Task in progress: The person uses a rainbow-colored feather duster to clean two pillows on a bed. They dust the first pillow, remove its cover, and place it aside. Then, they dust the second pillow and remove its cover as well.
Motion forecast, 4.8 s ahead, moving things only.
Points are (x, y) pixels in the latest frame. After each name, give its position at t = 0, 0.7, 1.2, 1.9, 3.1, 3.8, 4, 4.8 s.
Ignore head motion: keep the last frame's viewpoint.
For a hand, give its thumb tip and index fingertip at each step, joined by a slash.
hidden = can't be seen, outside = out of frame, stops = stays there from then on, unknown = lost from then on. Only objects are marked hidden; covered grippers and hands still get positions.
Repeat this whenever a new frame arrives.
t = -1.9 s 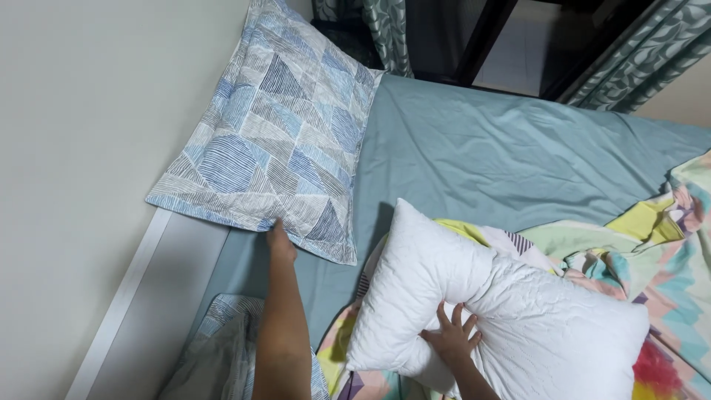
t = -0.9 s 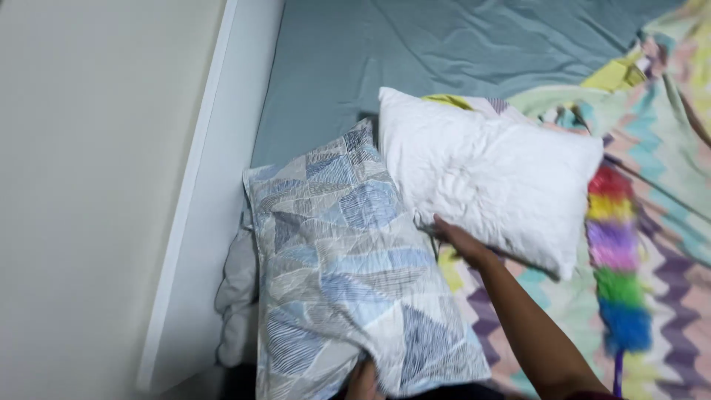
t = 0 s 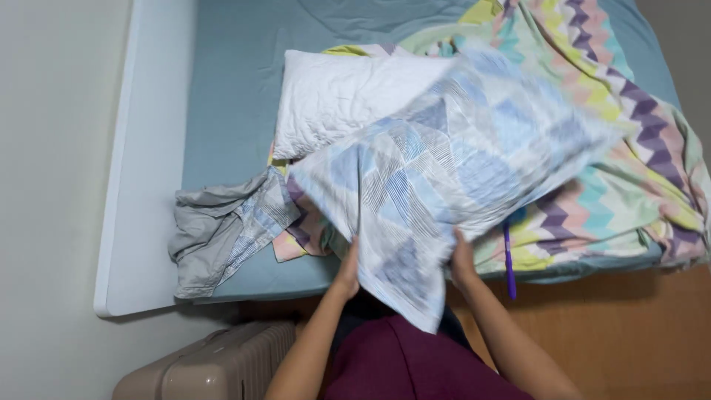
blue geometric-patterned pillow with gray back: (439, 167) (428, 187) (422, 177) (369, 193) (383, 223) (375, 223) (376, 219) (388, 221)
rainbow feather duster: (513, 217) (493, 249) (541, 174) (492, 200) (439, 257) (445, 217) (503, 202) (369, 224)
left hand: (368, 247)/(382, 248) (367, 248)/(349, 259) (315, 197)/(316, 196) (291, 234)/(270, 230) (303, 269)/(305, 267) (300, 274)/(302, 276) (297, 257)/(305, 262) (293, 250)/(304, 252)
right hand: (455, 229)/(440, 228) (494, 257)/(508, 261) (552, 249)/(558, 254) (478, 298)/(475, 304) (443, 363)/(442, 345) (449, 299)/(462, 286) (447, 304)/(466, 287) (412, 332)/(416, 309)

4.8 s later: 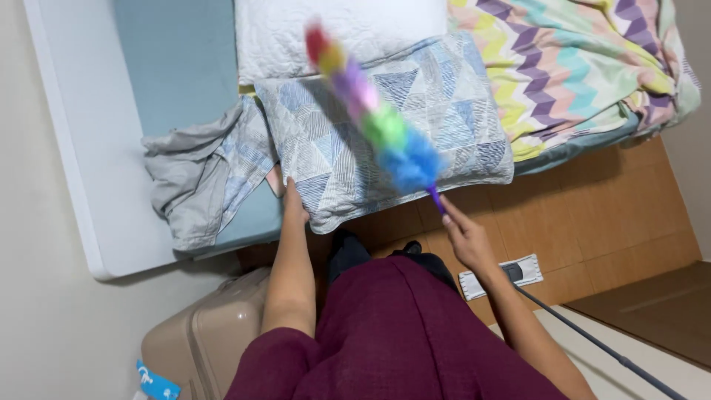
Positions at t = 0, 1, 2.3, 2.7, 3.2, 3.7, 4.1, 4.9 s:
blue geometric-patterned pillow with gray back: (387, 128) (387, 126) (376, 128) (373, 125) (373, 139) (375, 125) (370, 131) (370, 144)
rainbow feather duster: (378, 120) (321, 130) (288, 168) (323, 140) (396, 109) (329, 109) (349, 123) (413, 128)
left hand: (290, 177)/(302, 179) (279, 182)/(278, 165) (293, 198)/(296, 203) (296, 173)/(317, 172) (289, 194)/(293, 196) (283, 121)/(296, 122) (278, 127)/(288, 128) (291, 178)/(292, 180)
right hand: (444, 221)/(443, 199) (432, 237)/(421, 211) (373, 235)/(356, 211) (413, 209)/(397, 185) (436, 202)/(442, 184) (369, 196)/(375, 175) (390, 199)/(392, 177) (444, 198)/(449, 179)

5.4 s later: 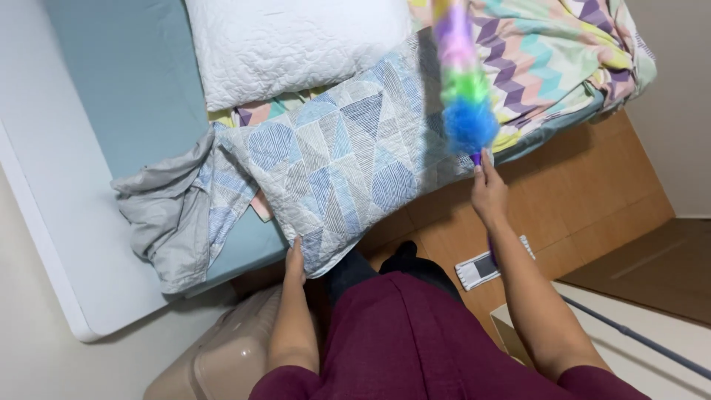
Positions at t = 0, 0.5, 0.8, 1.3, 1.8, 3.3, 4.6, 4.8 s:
blue geometric-patterned pillow with gray back: (353, 150) (374, 140) (377, 120) (393, 86) (381, 93) (335, 146) (336, 134) (327, 143)
rainbow feather duster: (462, 72) (432, 91) (439, 91) (390, 146) (504, 142) (352, 113) (344, 130) (454, 94)
left hand: (298, 236)/(304, 238) (299, 185)/(314, 171) (295, 123)/(311, 106) (267, 58)/(279, 45) (272, 78)/(290, 60) (267, 222)/(281, 221) (248, 154)/(250, 147) (245, 171)/(243, 165)
right hand: (474, 171)/(480, 155) (464, 200)/(466, 181) (470, 211)/(472, 189) (437, 224)/(440, 205) (470, 218)/(481, 202) (384, 167)/(389, 166) (408, 183)/(388, 159) (459, 163)/(463, 135)

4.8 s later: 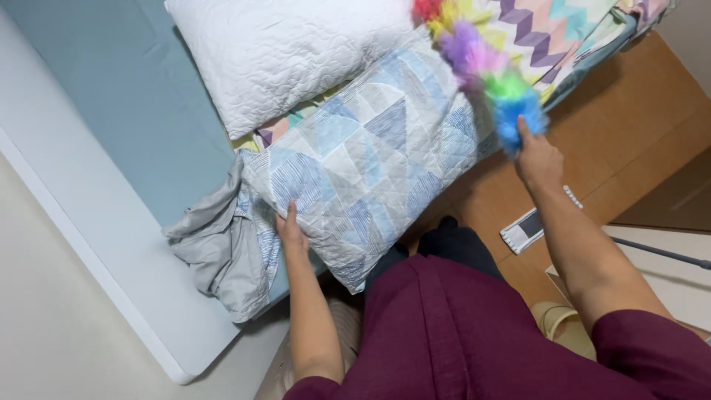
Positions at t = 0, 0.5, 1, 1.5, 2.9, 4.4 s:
blue geometric-patterned pillow with gray back: (364, 156) (364, 147) (376, 161) (396, 150) (383, 160) (364, 158)
rainbow feather duster: (494, 76) (508, 86) (511, 96) (498, 84) (401, 109) (378, 198)
left hand: (292, 204)/(286, 197) (334, 252)/(336, 254) (333, 255)/(342, 256) (328, 235)/(339, 218) (316, 228)/(322, 212) (305, 258)/(306, 254)
right hand: (513, 147)/(513, 118) (527, 146)/(522, 128) (533, 152)/(529, 134) (512, 156)/(510, 134) (450, 156)/(435, 140) (451, 214)/(444, 208)

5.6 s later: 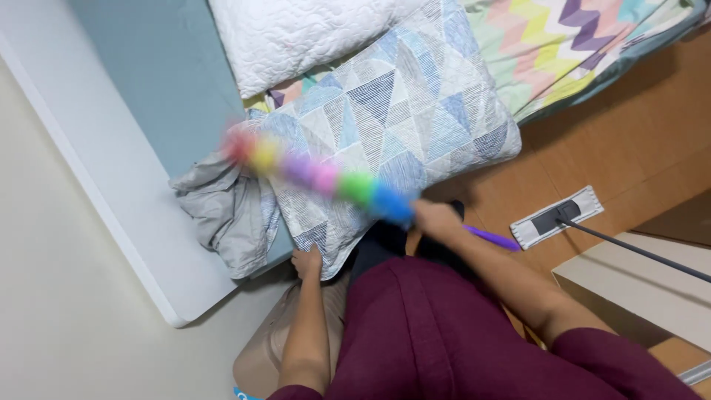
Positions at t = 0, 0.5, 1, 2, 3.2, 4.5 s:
blue geometric-patterned pillow with gray back: (378, 128) (377, 135) (375, 141) (373, 131) outside (363, 32)
rainbow feather duster: (339, 183) (531, 116) (536, 107) (500, 130) (614, 5) (541, 111)
left hand: (316, 243)/(296, 250) (365, 221)/(356, 224) (393, 196)/(391, 203) (325, 145)/(331, 169) outside (299, 112)/(306, 122)
right hand: (422, 212)/(417, 204) (535, 186)/(536, 182) (548, 162)/(543, 161) (525, 198)/(528, 186) (614, 102)/(599, 119) (564, 195)/(570, 188)

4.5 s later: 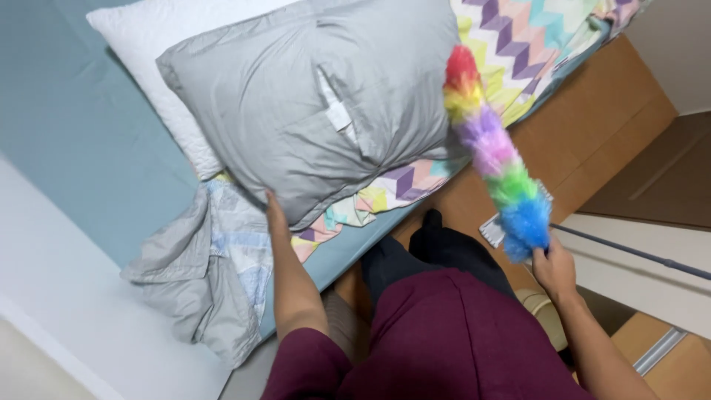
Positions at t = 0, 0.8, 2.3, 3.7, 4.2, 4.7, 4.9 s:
blue geometric-patterned pillow with gray back: (317, 100) (366, 66) (376, 147) (373, 149) (365, 152) (369, 137) (388, 131)
rainbow feather duster: (500, 167) (393, 174) (450, 55) (436, 101) (466, 68) (497, 72) (598, 65)
left hand: (266, 192)/(272, 193) (369, 151)/(359, 149) (366, 275)/(358, 273) (373, 263)/(358, 276) (376, 243)/(343, 268) (364, 237)/(361, 238) (368, 238)/(372, 228)
right hand: (535, 244)/(538, 235) (478, 204)/(472, 192) (525, 69)/(528, 68) (507, 123)/(483, 105) (511, 108)/(501, 85) (545, 126)/(534, 115) (548, 146)/(545, 135)

